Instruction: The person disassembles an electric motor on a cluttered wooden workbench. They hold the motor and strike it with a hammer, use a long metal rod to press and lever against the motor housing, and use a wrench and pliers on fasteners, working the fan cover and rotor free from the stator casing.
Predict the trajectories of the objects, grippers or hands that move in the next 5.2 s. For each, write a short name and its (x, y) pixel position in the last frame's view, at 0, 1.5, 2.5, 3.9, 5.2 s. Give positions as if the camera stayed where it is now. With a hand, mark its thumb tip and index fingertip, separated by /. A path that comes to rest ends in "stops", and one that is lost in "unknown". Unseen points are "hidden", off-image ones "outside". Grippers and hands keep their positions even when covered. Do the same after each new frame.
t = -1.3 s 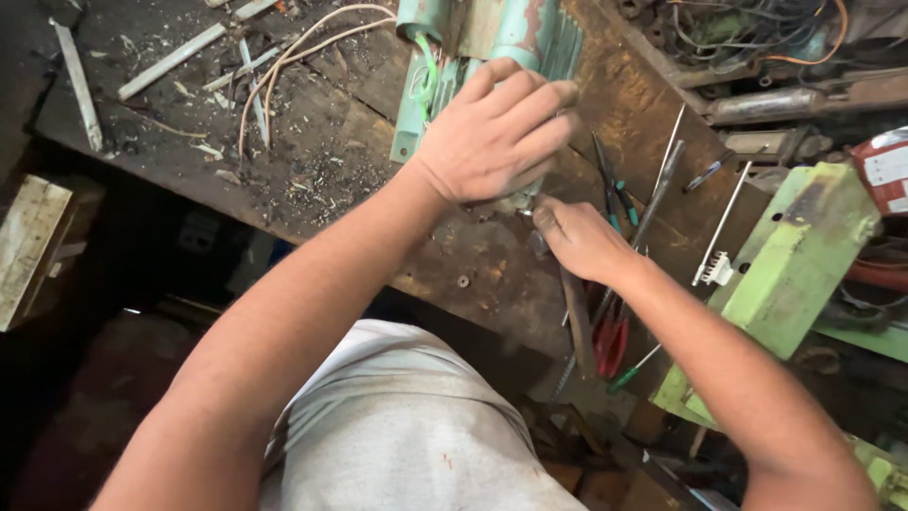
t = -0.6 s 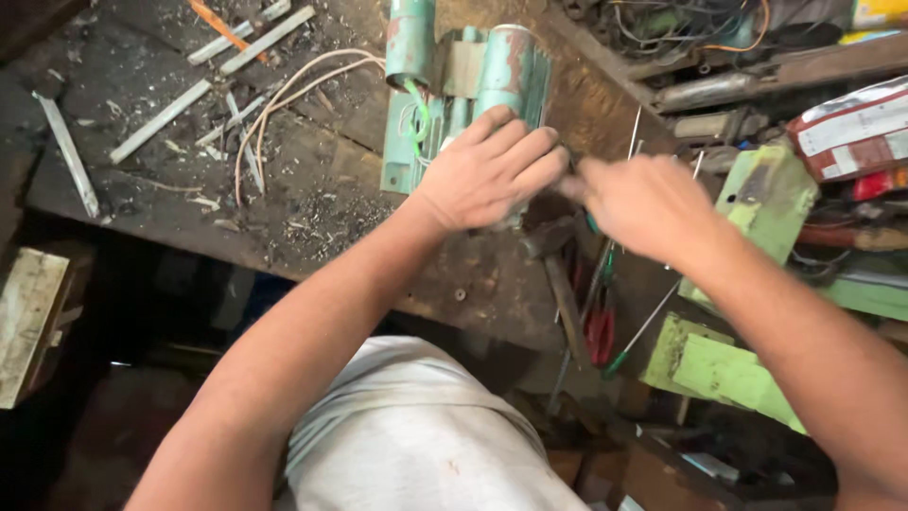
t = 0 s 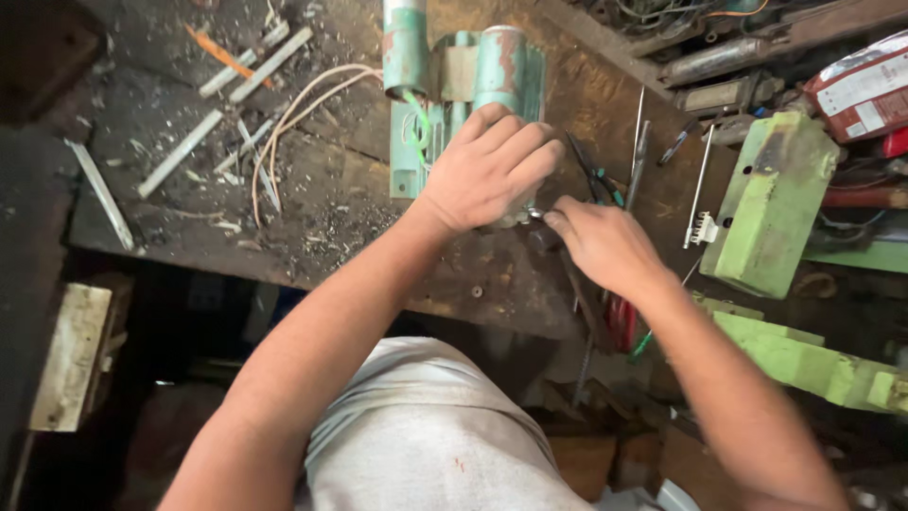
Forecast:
green electric motor with rusty end cover: (471, 121) (461, 124) (450, 208) (625, 233) (607, 223)
small open-ended spanner: (541, 214) hidden hidden (565, 316) (548, 274)
left hand: (537, 178)/(554, 144) (468, 229)/(496, 205) (434, 282)/(448, 254) (681, 216)/(680, 177) (638, 186)/(621, 150)
right hand: (551, 219)/(564, 219) (550, 41)/(528, 61) (543, 198)/(528, 205) (567, 319)/(555, 314) (546, 266)/(530, 286)

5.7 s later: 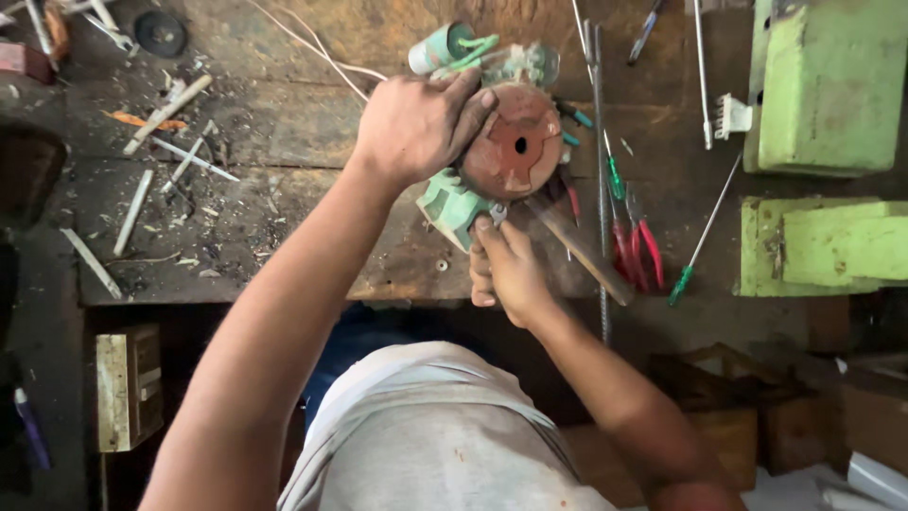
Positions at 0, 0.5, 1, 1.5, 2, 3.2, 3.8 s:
green electric motor with rusty end cover: (494, 149) (498, 154) (496, 149) (494, 149) (493, 146) (465, 160) (465, 160)
small open-ended spanner: (495, 227) (493, 228) (491, 236) (493, 243) (553, 234) (509, 254) (509, 254)
left hand: (495, 91)/(478, 70) (495, 87)/(477, 85) (489, 97)/(474, 81) (481, 113)/(464, 90) (494, 88)/(478, 76) (398, 195)/(378, 129) (418, 167)/(407, 120)
right hand: (484, 221)/(480, 246) (491, 224)/(477, 249) (511, 211)/(499, 269) (512, 226)/(503, 283) (554, 239)/(551, 257) (544, 226)/(570, 200) (543, 227)/(572, 200)

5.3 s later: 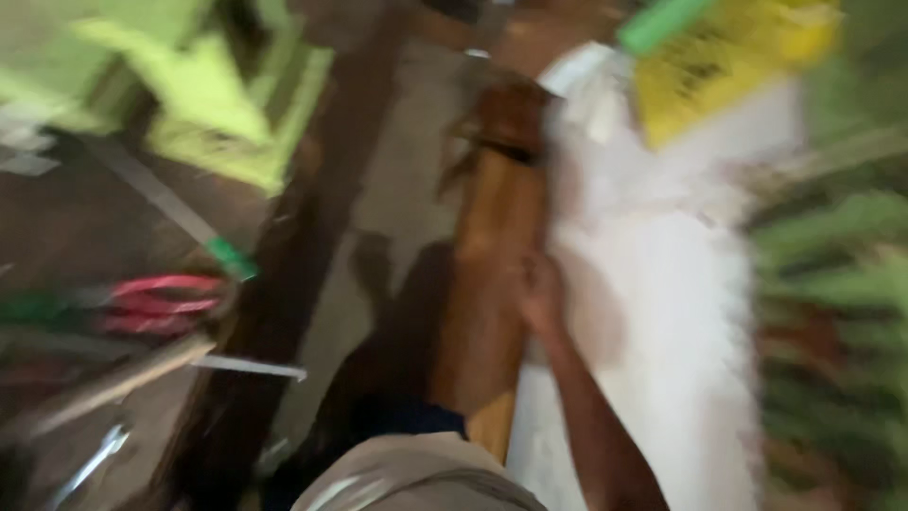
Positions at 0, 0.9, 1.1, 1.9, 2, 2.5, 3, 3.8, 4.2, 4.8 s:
right hand: (509, 268)/(516, 259) outside outside (47, 433)/outside outside outside outside outside outside outside

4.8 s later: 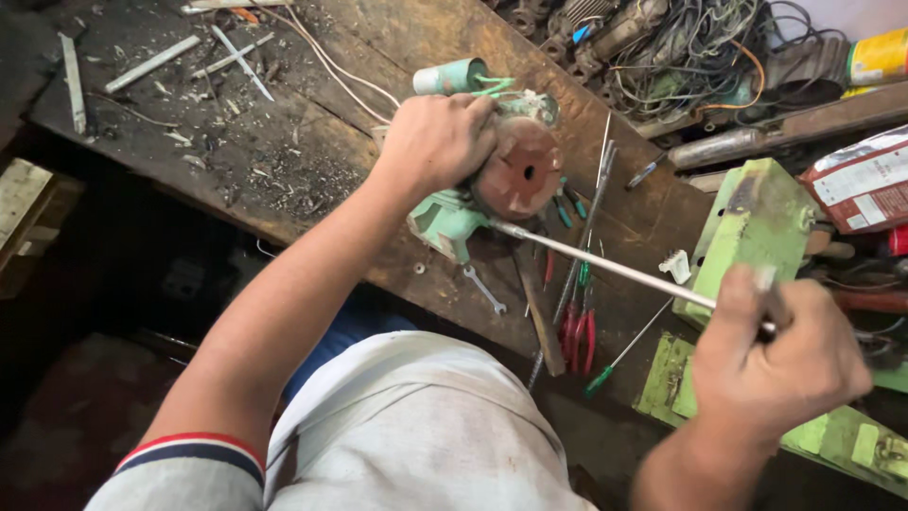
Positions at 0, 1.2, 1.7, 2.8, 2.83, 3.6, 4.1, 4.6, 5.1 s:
T-handle socket wrench: (624, 271) (589, 278) (724, 189) (724, 123) (724, 126) (710, 140) (694, 138) (675, 172) (638, 146)
left hand: (489, 126)/(478, 116) (499, 110)/(491, 90) (546, 124)/(588, 100) (544, 139)/(560, 106) (541, 133)/(558, 100) (529, 164)/(532, 111) (528, 145)/(525, 95) (496, 167)/(474, 120) (491, 151)/(476, 124)
right hand: (748, 290)/(758, 327) (656, 297)/(695, 297) (836, 249)/(852, 253) (851, 115)/(865, 124) (853, 115)/(864, 128) (816, 141)/(827, 178) (803, 151)/(824, 162) (817, 155)/(840, 184) (758, 113)/(790, 164)

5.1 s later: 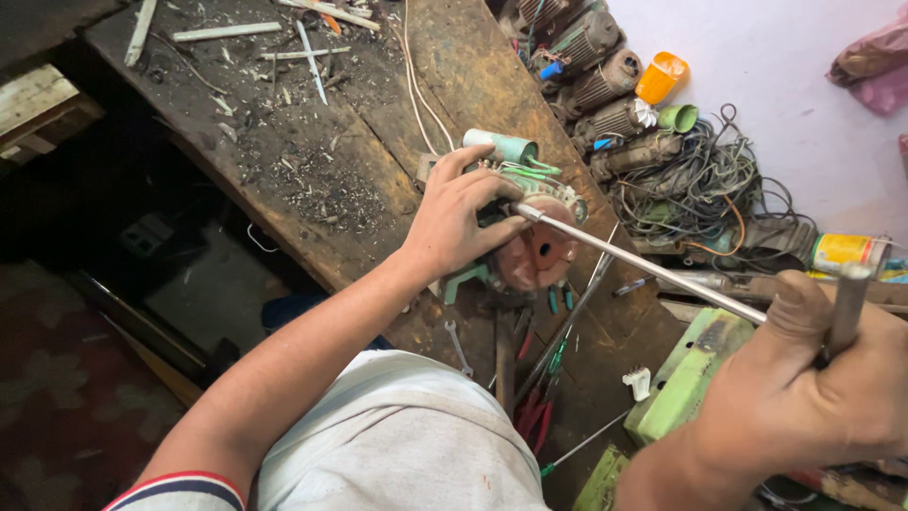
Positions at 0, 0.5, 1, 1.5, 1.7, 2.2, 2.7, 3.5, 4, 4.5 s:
T-handle socket wrench: (660, 273) (663, 242) (633, 251) (645, 247) (655, 246) (636, 259) (757, 292) (797, 344) (758, 275) (708, 252)
left hand: (517, 226)/(511, 197) (513, 242)/(486, 162) (496, 293)/(453, 177) (463, 283)/(460, 181) (464, 283)/(459, 180) (478, 274)/(461, 159) (796, 327)/(798, 238) (751, 352)/(681, 319) (810, 232)/(812, 267) (585, 230)/(616, 195)
right hand: (778, 283)/(793, 337) (779, 227)/(799, 304) (796, 220)/(780, 310) (878, 273)/(846, 307) (886, 258)/(858, 286) (726, 261)/(754, 291) (725, 316)/(771, 320) (704, 313)/(766, 320) (752, 307)/(785, 280) (685, 247)/(722, 226)

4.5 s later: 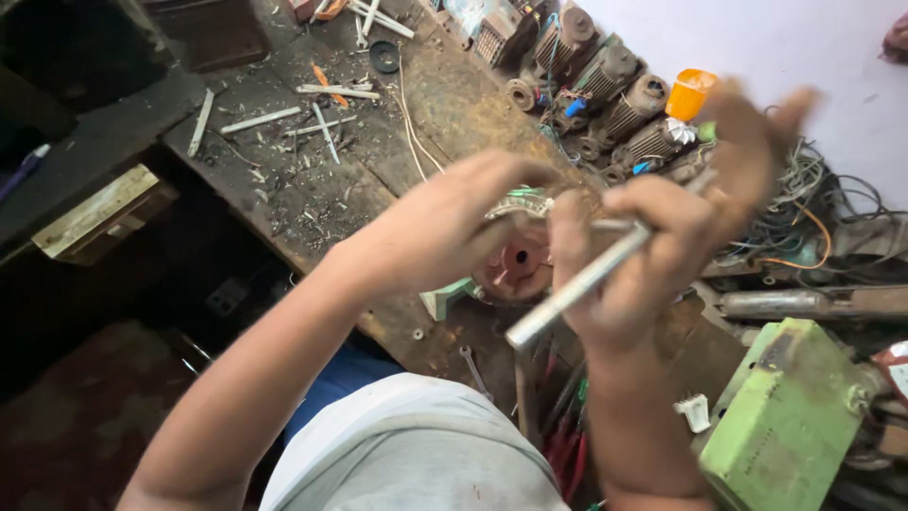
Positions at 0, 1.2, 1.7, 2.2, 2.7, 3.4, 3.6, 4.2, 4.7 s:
green electric motor with rusty end cover: (504, 255) (504, 255) (504, 255) (504, 255) (504, 255) (504, 255) (504, 255) (490, 249) (486, 242)
T-handle socket wrench: (610, 227) (646, 376) (638, 346) stops
long ribbed steel rod: (568, 361) (568, 361) (568, 361) (569, 383) (597, 392) (604, 387) stops
wooden-handled hammer: (526, 390) (526, 390) (526, 390) (526, 390) (526, 390) (530, 378) (545, 388) (554, 331) (528, 306)
left hand: (509, 225)/(534, 192) (322, 243)/(332, 238) (351, 277)/(360, 268) (373, 321)/(375, 315) (372, 323)/(371, 318) (396, 323)/(401, 314) (384, 305)/(387, 274) (445, 238)/(447, 190) (446, 234)/(450, 187)
right hand: (585, 225)/(633, 204) (685, 481)/(640, 479) (517, 454)/(536, 465) outside outside (512, 380)/(538, 370) (536, 404)/(551, 389) (519, 342)/(576, 312) (513, 311)/(571, 283)

